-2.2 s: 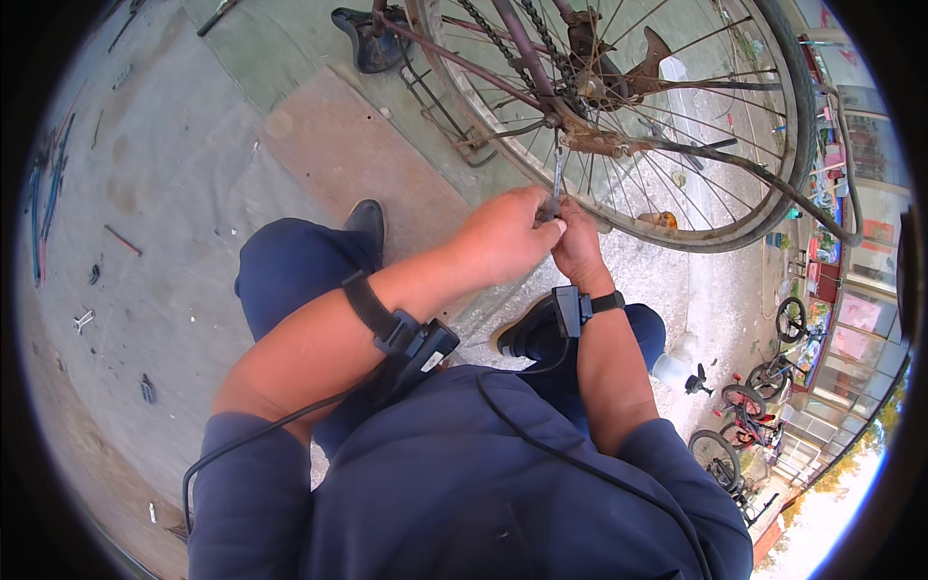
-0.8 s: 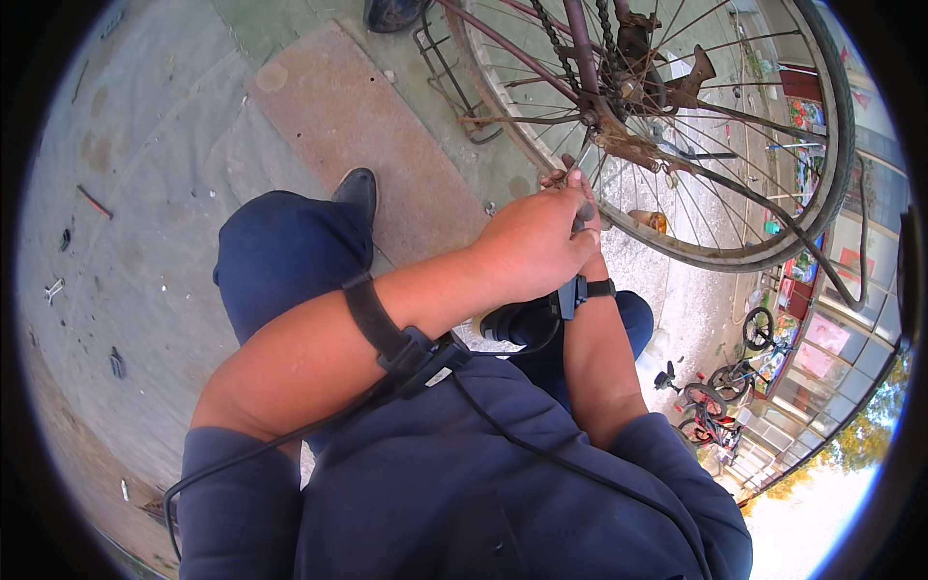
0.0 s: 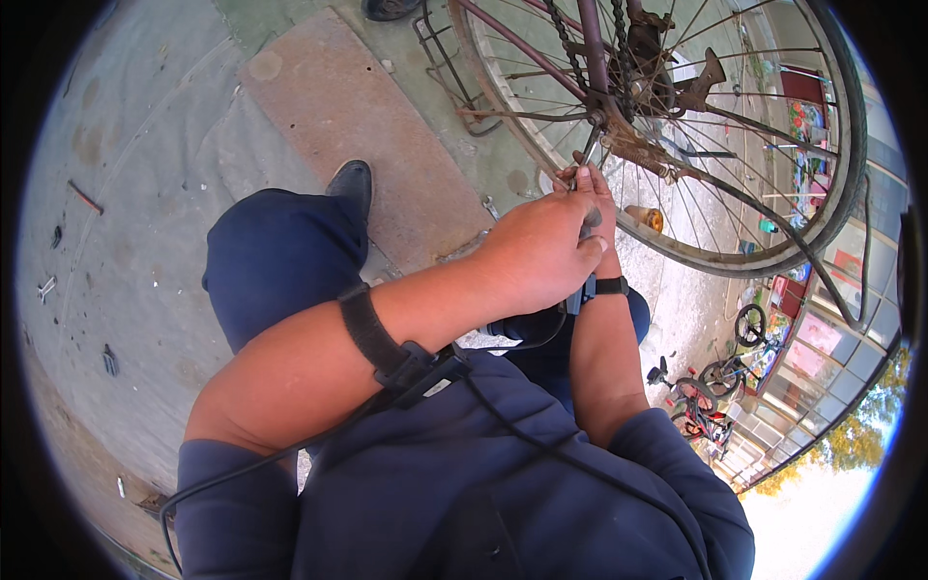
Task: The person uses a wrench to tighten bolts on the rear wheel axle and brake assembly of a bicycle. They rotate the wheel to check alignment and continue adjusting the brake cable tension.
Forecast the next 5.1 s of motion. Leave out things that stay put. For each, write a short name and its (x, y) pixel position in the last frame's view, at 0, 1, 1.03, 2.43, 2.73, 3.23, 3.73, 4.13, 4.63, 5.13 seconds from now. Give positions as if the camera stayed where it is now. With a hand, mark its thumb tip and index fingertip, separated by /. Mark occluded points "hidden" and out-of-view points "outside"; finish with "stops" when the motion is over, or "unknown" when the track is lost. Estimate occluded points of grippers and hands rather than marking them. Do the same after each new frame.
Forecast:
small silver open-end wrench: (587, 154) (592, 157) (593, 157) (582, 160) (581, 160) (566, 187) (554, 180) (536, 170) stops
left hand: (593, 245)/(581, 225) (584, 243)/(568, 222) (584, 242)/(568, 222) (576, 238)/(561, 217) (568, 231)/(556, 213) (538, 202)/(523, 198) (539, 206)/(528, 203) (535, 189)/(534, 192) stops
right hand: (583, 168)/(574, 158) (584, 172)/(587, 163) (584, 171)/(587, 163) (570, 165)/(587, 150) (570, 171)/(583, 155) (566, 193)/(558, 184) (553, 188)/(542, 182) (572, 160)/(580, 149) (575, 151)/(572, 148) (650, 169)/(652, 151)

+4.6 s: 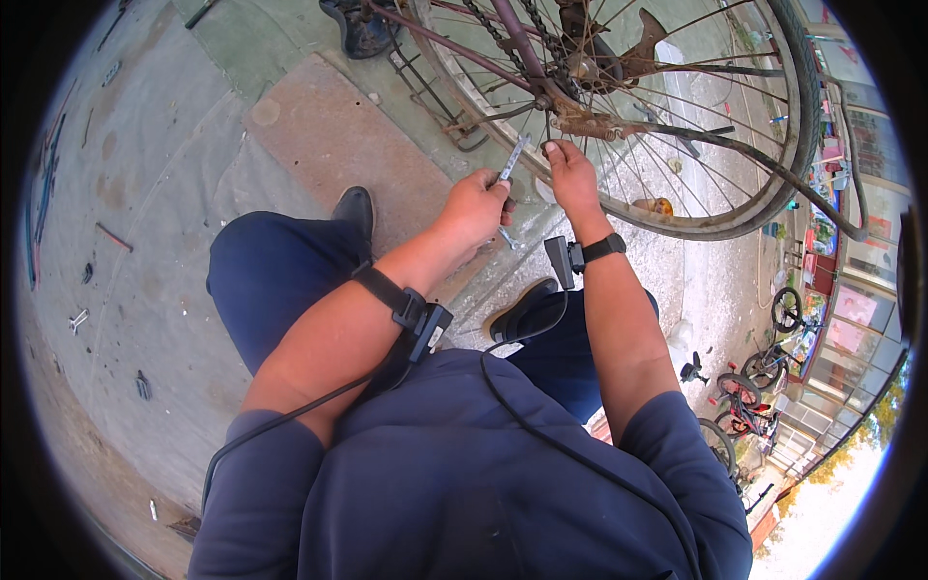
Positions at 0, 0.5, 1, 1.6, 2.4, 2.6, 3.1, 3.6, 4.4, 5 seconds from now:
small silver open-end wrench: (510, 162) (510, 165) (518, 151) (527, 144) (538, 150) (546, 152) (551, 147) (558, 149) (559, 155) (567, 158)
left hand: (510, 183)/(512, 189) (508, 181)/(512, 189) (509, 164)/(513, 174) (511, 154)/(516, 161) (531, 162)/(531, 165) (545, 163)/(545, 169) (555, 160)/(557, 171) (568, 161)/(570, 171) (561, 159)/(568, 168) (572, 160)/(579, 170)
right hand: (549, 145)/(549, 145) (613, 142)/(618, 127) (695, 130)/(679, 120) (693, 128)/(680, 117) (697, 132)/(684, 118) (697, 132)/(684, 118) (700, 135)/(689, 122) (702, 139)/(690, 124) (705, 143)/(694, 126) (707, 144)/(693, 127)

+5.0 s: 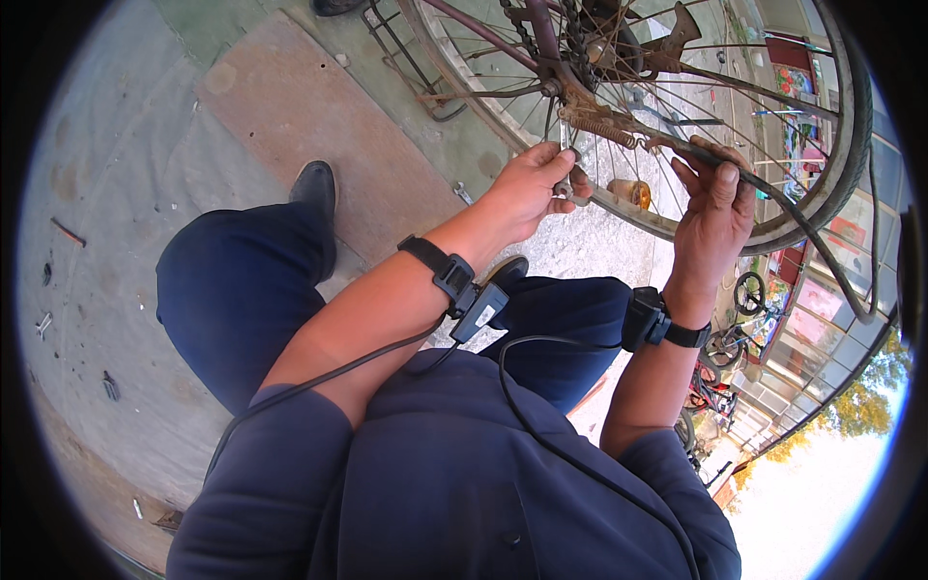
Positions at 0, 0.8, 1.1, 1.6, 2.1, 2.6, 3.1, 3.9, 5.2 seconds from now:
left hand: (570, 151)/(576, 162) (577, 154)/(581, 162) (577, 153)/(580, 162) (573, 152)/(576, 167) (531, 197)/(524, 188) (547, 251)/(547, 242) (545, 252)/(544, 238) (540, 252)/(538, 235) (538, 253)/(535, 237)
right hand: (731, 169)/(716, 145) (732, 170)/(717, 147) (666, 173)/(662, 159) (573, 169)/(559, 165) (584, 158)/(570, 156) (585, 154)/(572, 157) (587, 156)/(572, 155) (576, 133)/(560, 137) (572, 136)/(561, 141)

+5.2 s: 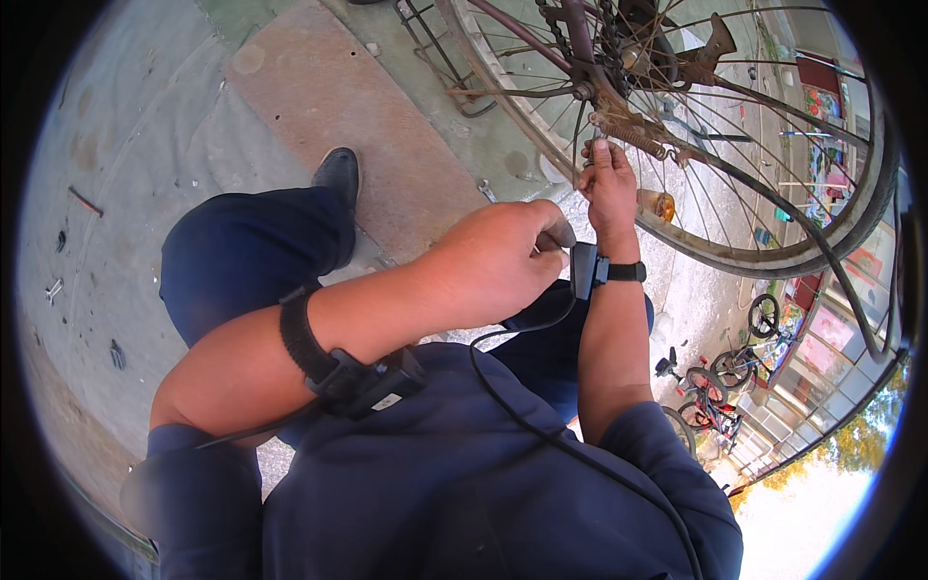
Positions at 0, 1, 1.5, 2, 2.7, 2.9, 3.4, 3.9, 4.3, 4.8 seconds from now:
small silver open-end wrench: (597, 138) (528, 139) (545, 111) (548, 110) (522, 117) (522, 115) (542, 132) (541, 110) (551, 106) (559, 108)
left hand: (559, 258)/(557, 242) (484, 143)/(490, 147) (516, 105)/(520, 112) (516, 100)/(520, 107) (520, 114)/(520, 119) (527, 126)/(518, 122) (546, 139)/(540, 134) (515, 106)/(519, 112) (527, 100)/(528, 106) (535, 101)/(541, 106)
right hand: (601, 142)/(590, 146) (528, 144)/(523, 146) (596, 130)/(592, 128) (596, 128)/(587, 129) (579, 130)/(575, 132) (574, 136)/(574, 131) (561, 125)/(563, 125) (566, 112)/(564, 140) (576, 118)/(575, 131) (587, 114)/(587, 122)

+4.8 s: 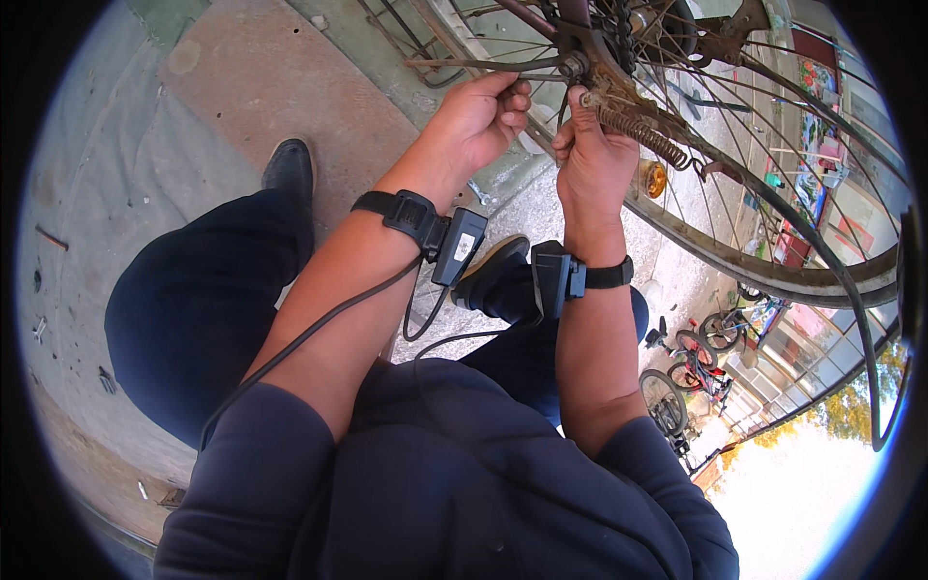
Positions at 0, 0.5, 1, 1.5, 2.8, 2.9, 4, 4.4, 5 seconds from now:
small silver open-end wrench: (539, 78) (545, 79) (553, 81) (549, 81) (559, 81) (559, 80) (537, 81) (546, 90) (547, 91)
left hand: (509, 71)/(517, 76) (520, 67)/(532, 75) (530, 69)/(544, 83) (524, 72)/(533, 78) (545, 66)/(567, 85) (543, 65)/(564, 84) (509, 72)/(522, 81) (532, 80)/(538, 97) (536, 78)/(542, 97)
right hand: (576, 89)/(575, 97) (581, 90)/(576, 94) (571, 95)/(575, 93) (582, 88)/(579, 91) (580, 90)/(579, 90) (580, 90)/(579, 90) (572, 98)/(567, 93) (564, 96)/(563, 96) (572, 115)/(557, 122)

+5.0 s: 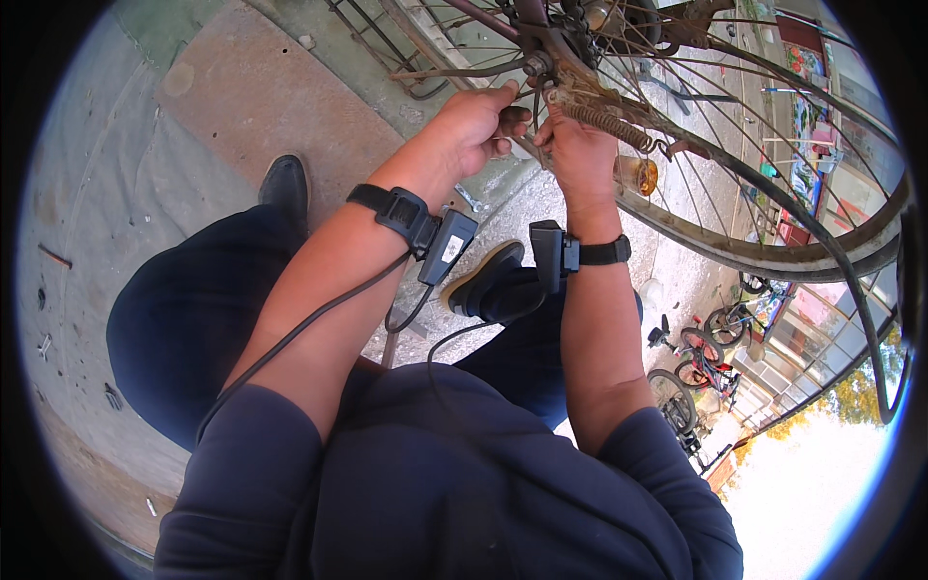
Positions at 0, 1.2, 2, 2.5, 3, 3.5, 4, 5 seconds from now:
small silver open-end wrench: (525, 94) (457, 249) (355, 307) (331, 345) (560, 223) (571, 152) (568, 121) (573, 117)
left hand: (513, 83)/(520, 101) (444, 219)/(436, 198) (264, 345)/(284, 303) (231, 364)/(258, 317) (513, 288)/(497, 231) (516, 274)/(503, 240) (511, 295)/(496, 260) (506, 304)/(497, 269)
right hand: (550, 116)/(536, 124) (470, 244)/(464, 230) (403, 306)/(384, 273) (380, 366)/(360, 315) (568, 251)/(560, 234) (578, 178)/(572, 167) (567, 130)/(558, 121) (572, 126)/(574, 109)

